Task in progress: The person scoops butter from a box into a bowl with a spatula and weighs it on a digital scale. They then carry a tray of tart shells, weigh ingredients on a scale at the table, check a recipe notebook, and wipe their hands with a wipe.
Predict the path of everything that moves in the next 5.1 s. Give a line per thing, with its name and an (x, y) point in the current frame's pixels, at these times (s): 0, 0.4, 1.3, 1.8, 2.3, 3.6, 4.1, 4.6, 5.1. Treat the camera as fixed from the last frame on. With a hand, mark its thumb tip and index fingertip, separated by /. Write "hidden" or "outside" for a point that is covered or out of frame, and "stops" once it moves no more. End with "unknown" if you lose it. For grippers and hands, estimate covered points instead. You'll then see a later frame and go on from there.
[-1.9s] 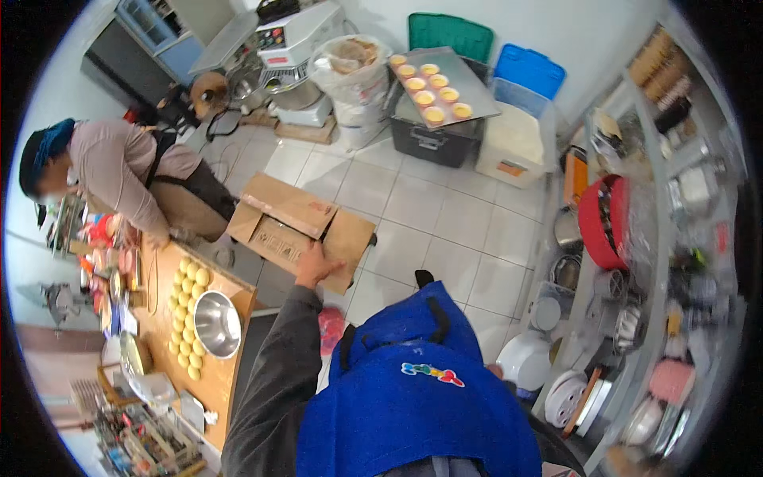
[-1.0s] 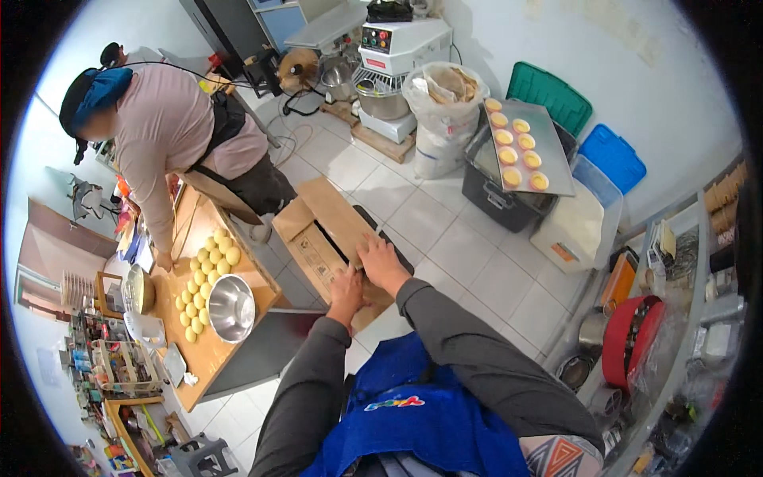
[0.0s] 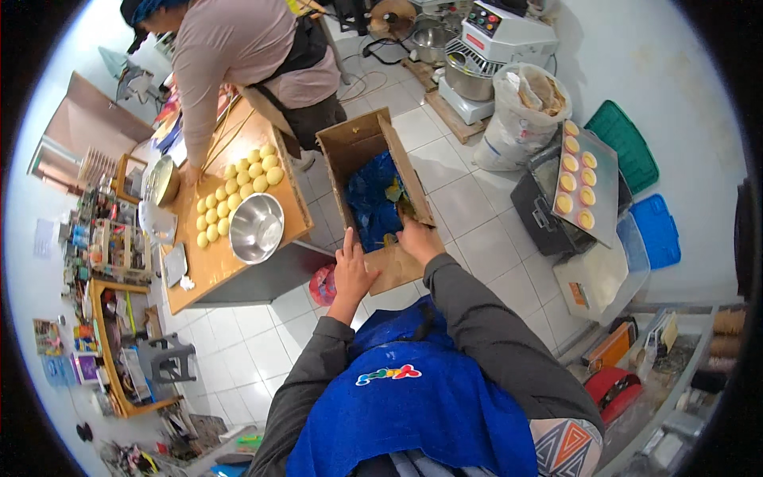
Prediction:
green spatula with wooden handle: (401, 207) (401, 203) (409, 210) (404, 208) (414, 204) (419, 203) (414, 213) (412, 209) (408, 210)
left hand: (376, 272)/(359, 247) (373, 273)/(355, 241) (379, 267)/(359, 237) (376, 269)/(350, 236) (378, 270)/(351, 237) (378, 268)/(349, 232) (375, 271)/(348, 239) (369, 264)/(345, 248) (351, 232)/(341, 218)
right hand: (402, 228)/(411, 209) (409, 207)/(411, 211) (421, 218)/(423, 218) (409, 220)/(411, 219) (425, 201)/(430, 205) (428, 201)/(423, 202) (433, 218)/(432, 223) (421, 218)/(424, 217) (411, 206)/(414, 215)

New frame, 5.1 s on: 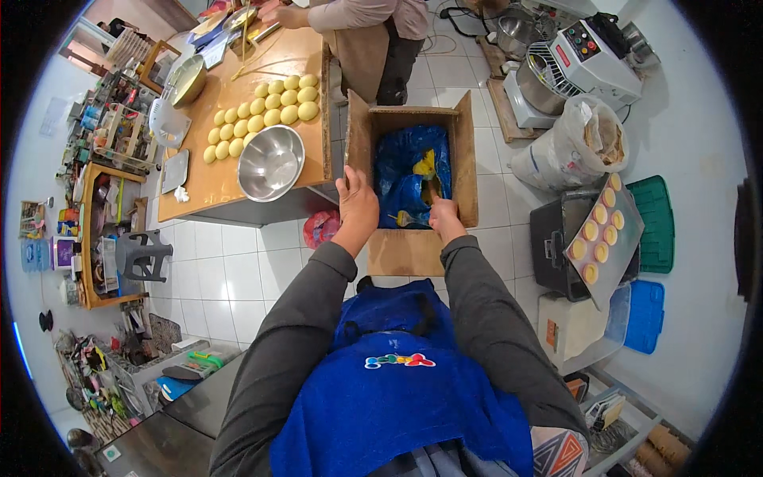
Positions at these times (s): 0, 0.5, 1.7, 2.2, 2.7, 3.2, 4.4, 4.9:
green spatula with wooden handle: (433, 196) (437, 187) (434, 201) (436, 200) (420, 202) (421, 198) (435, 189) (429, 216)
left hand: (369, 200)/(362, 180) (366, 203)/(361, 181) (398, 193)/(405, 188) (387, 204)/(388, 203) (385, 230)/(380, 225) (387, 231)/(382, 228) (390, 230)/(383, 226) (390, 229)/(384, 214)
right hand: (436, 191)/(437, 202) (443, 206)/(440, 217) (438, 223)/(440, 209) (438, 214)/(436, 226) (421, 208)/(420, 208) (423, 194)/(420, 194) (436, 203)/(433, 208) (427, 255)/(426, 256)

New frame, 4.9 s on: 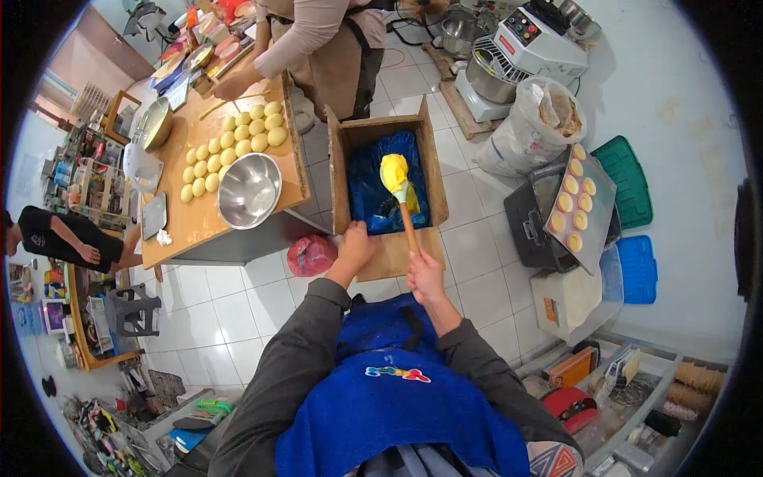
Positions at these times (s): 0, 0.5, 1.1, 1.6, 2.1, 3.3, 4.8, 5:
green spatula with wooden handle: (405, 215) (331, 204) (280, 209) (282, 210) (293, 199) (177, 296) (143, 258) (142, 265)
small stainless steel bowl: (249, 191) (249, 191) (249, 191) (249, 191) (249, 191) (188, 312) (126, 264) (127, 253)
lump of yellow butter: (393, 173) (282, 162) (241, 190) (241, 186) (247, 163) (146, 287) (141, 217) (143, 222)
left hand: (371, 237)/(362, 225) (369, 233)/(347, 213) (369, 250)/(363, 238) (377, 250)/(370, 238) (311, 233)/(315, 233) (207, 334)/(203, 325) (139, 241)/(148, 223) (142, 230)/(153, 215)
right hand: (412, 252)/(411, 254) (364, 249)/(363, 231) (309, 233)/(311, 220) (304, 234)/(304, 219) (330, 245)/(328, 231) (208, 317)/(207, 307) (136, 303)/(146, 294) (132, 308)/(141, 300)

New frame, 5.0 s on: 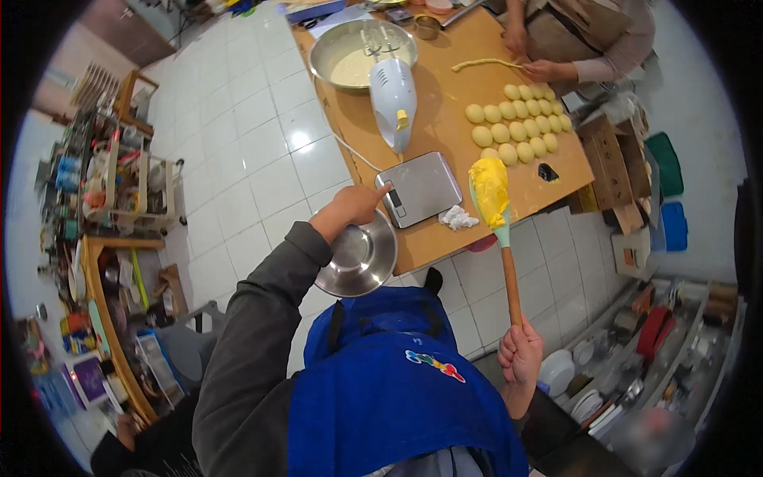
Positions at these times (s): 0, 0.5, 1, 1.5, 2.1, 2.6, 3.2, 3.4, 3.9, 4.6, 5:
green spatula with wooden handle: (507, 255) (497, 262) (493, 264) (507, 268) (519, 281) (514, 272) (503, 261) (501, 261) (485, 252) (489, 256) (474, 252)
small stainless steel bowl: (354, 253) (344, 245) (345, 252) (398, 232) (428, 182) stops
lump of yellow butter: (490, 190) (491, 196) (491, 196) (507, 199) (525, 208) (520, 200) (509, 187) (507, 191) (488, 185) (493, 190) (473, 187)
left hand: (364, 211)/(389, 185) (360, 204)/(390, 187) (332, 217)/(347, 203) (362, 239)/(369, 218) (398, 182)/(395, 177) (349, 224)/(343, 218) (391, 212)/(388, 184) (393, 212)/(393, 183) (380, 229)/(378, 194) (393, 225)/(390, 181) (388, 230)/(388, 181)
right hand: (514, 325)/(511, 308) (493, 333)/(490, 318) (486, 334)/(487, 317) (494, 339)/(496, 321) (502, 354)/(503, 336) (503, 345)/(501, 329) (494, 336)/(491, 321) (491, 335)/(491, 321) (481, 326)/(480, 311) (481, 330)/(482, 314) (467, 318)/(471, 304)

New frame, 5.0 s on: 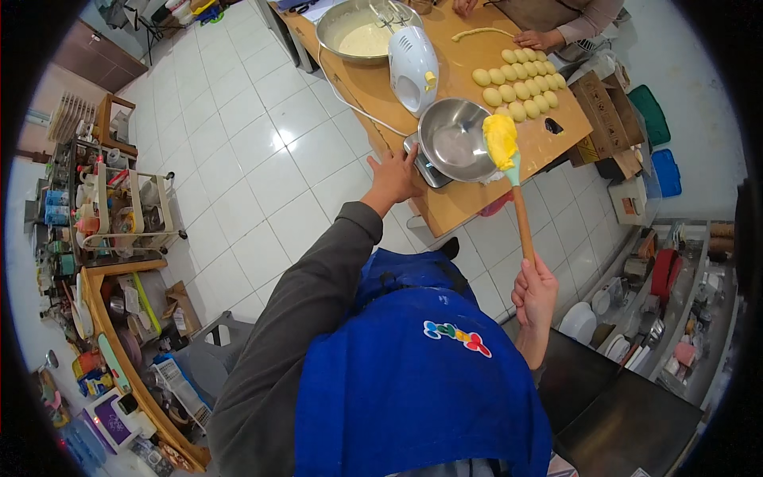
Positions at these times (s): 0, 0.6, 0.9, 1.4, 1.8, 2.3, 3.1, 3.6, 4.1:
green spatula with wooden handle: (519, 196) (490, 181) (488, 178) (494, 172) (492, 171) (480, 169) (510, 181) stops
lump of yellow butter: (501, 140) (463, 134) (458, 130) (464, 145) (464, 145) (457, 150) (454, 157) stops
right hand: (525, 259)/(523, 247) (503, 240)/(514, 222) (501, 236)/(510, 217) (506, 233)/(516, 214) (506, 231)/(515, 212) (490, 220)/(497, 206) (525, 240)/(533, 225) (545, 245)/(550, 226) (553, 237)/(556, 217)

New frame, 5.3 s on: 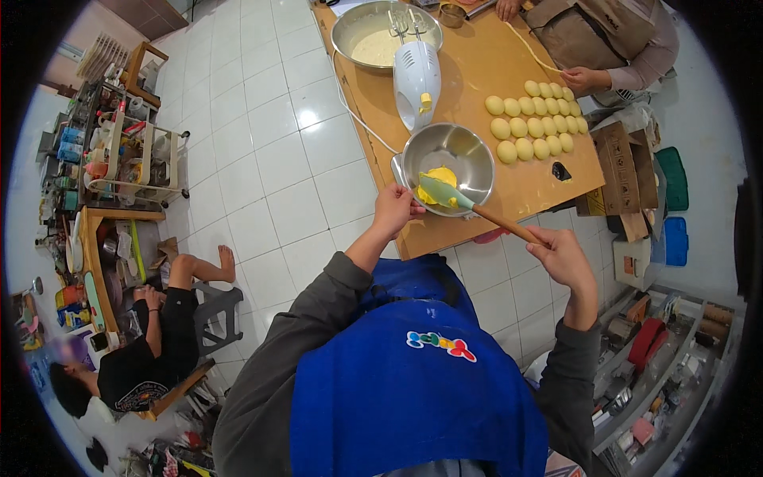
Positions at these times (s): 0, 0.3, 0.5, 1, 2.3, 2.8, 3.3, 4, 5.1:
green spatula with wooden handle: (483, 212) (479, 216) (480, 215) (483, 212) (468, 217) (488, 203) (508, 205) (505, 218) (469, 221)
left hand: (410, 191)/(411, 194) (410, 191)/(412, 195) (410, 191)/(412, 195) (410, 191)/(412, 193) (413, 191)/(413, 191) (401, 193)/(400, 193) (402, 228)/(390, 193) (404, 227)/(394, 192) (408, 212)/(397, 190)
right hand: (531, 246)/(526, 232) (522, 251)/(518, 242) (521, 247)/(515, 247) (525, 244)/(515, 254) (507, 255)/(498, 259) (521, 259)/(505, 260) (526, 276)/(510, 270) (513, 287)/(503, 279) (495, 268)/(501, 267)

